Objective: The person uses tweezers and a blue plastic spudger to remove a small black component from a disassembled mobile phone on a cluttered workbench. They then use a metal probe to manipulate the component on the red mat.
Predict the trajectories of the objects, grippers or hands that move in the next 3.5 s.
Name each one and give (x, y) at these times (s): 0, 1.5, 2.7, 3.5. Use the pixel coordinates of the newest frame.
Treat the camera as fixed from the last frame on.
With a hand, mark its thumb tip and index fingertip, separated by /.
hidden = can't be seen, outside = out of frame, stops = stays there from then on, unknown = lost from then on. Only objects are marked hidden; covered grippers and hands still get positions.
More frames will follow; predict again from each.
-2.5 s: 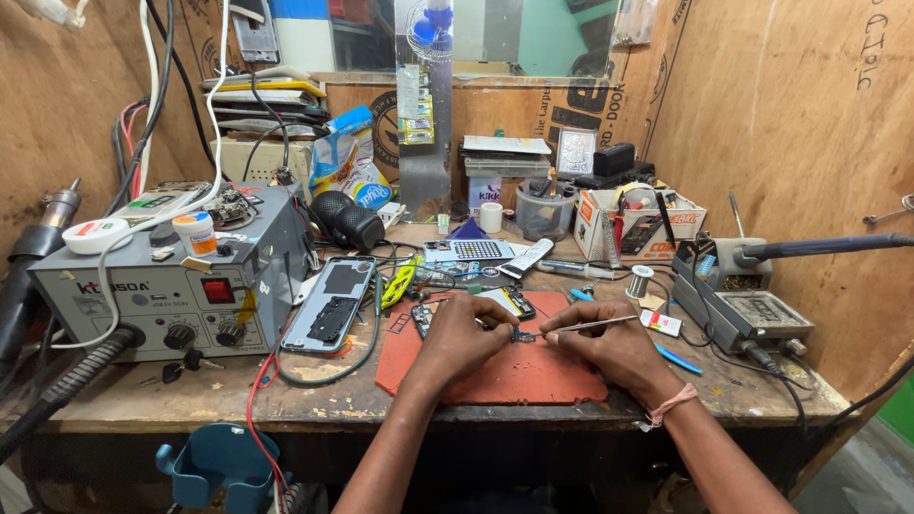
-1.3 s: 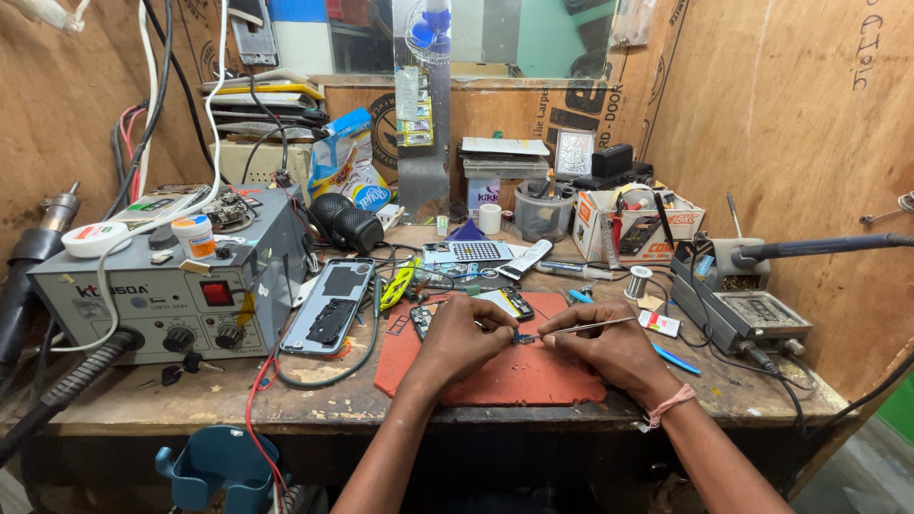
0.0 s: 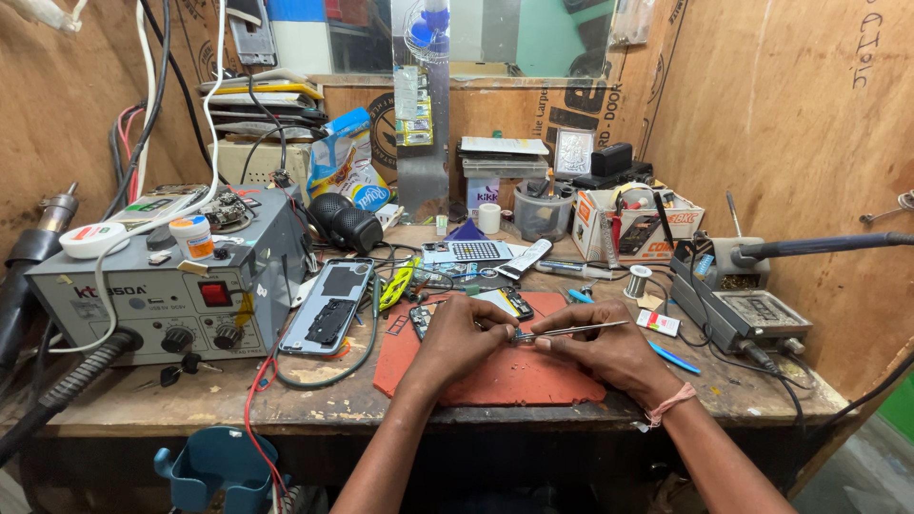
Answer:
metal tweezers: (578, 328) (582, 329) (602, 313) (598, 309)
right hand: (540, 343)/(534, 328) (548, 341)/(541, 328) (571, 311)/(561, 303) (572, 303)/(566, 295)

